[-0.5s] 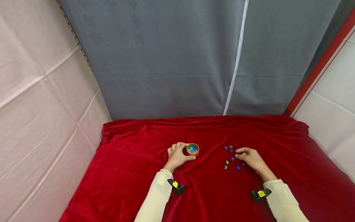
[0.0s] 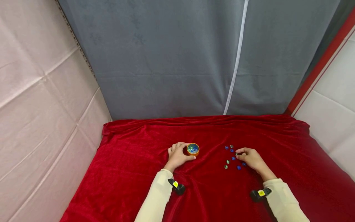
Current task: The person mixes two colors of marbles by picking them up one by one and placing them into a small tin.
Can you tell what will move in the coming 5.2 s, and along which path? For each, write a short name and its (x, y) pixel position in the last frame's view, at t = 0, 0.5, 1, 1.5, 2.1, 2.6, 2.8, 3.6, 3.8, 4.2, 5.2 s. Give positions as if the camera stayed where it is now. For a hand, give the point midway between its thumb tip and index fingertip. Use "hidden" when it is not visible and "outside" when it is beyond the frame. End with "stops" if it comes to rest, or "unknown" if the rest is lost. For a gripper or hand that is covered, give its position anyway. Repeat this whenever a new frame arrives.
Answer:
green glass marble: (237, 154) (237, 154) (235, 151) (222, 145) (205, 145) (199, 144) (197, 144) hidden hidden hidden hidden
right hand: (238, 156) (238, 156) (235, 153) (223, 146) (205, 146) (198, 147) (197, 146) (200, 146) (206, 145) (216, 147) (237, 155)

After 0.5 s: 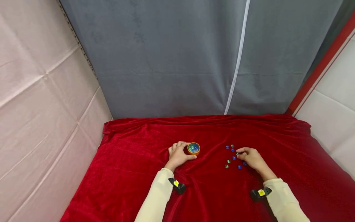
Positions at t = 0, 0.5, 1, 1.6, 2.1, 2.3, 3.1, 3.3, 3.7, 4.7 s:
green glass marble: (237, 154) (236, 150) (223, 144) (205, 144) (199, 144) (198, 144) hidden hidden hidden hidden
right hand: (239, 155) (236, 153) (224, 146) (205, 146) (199, 146) (198, 146) (201, 145) (207, 145) (217, 147) (238, 155)

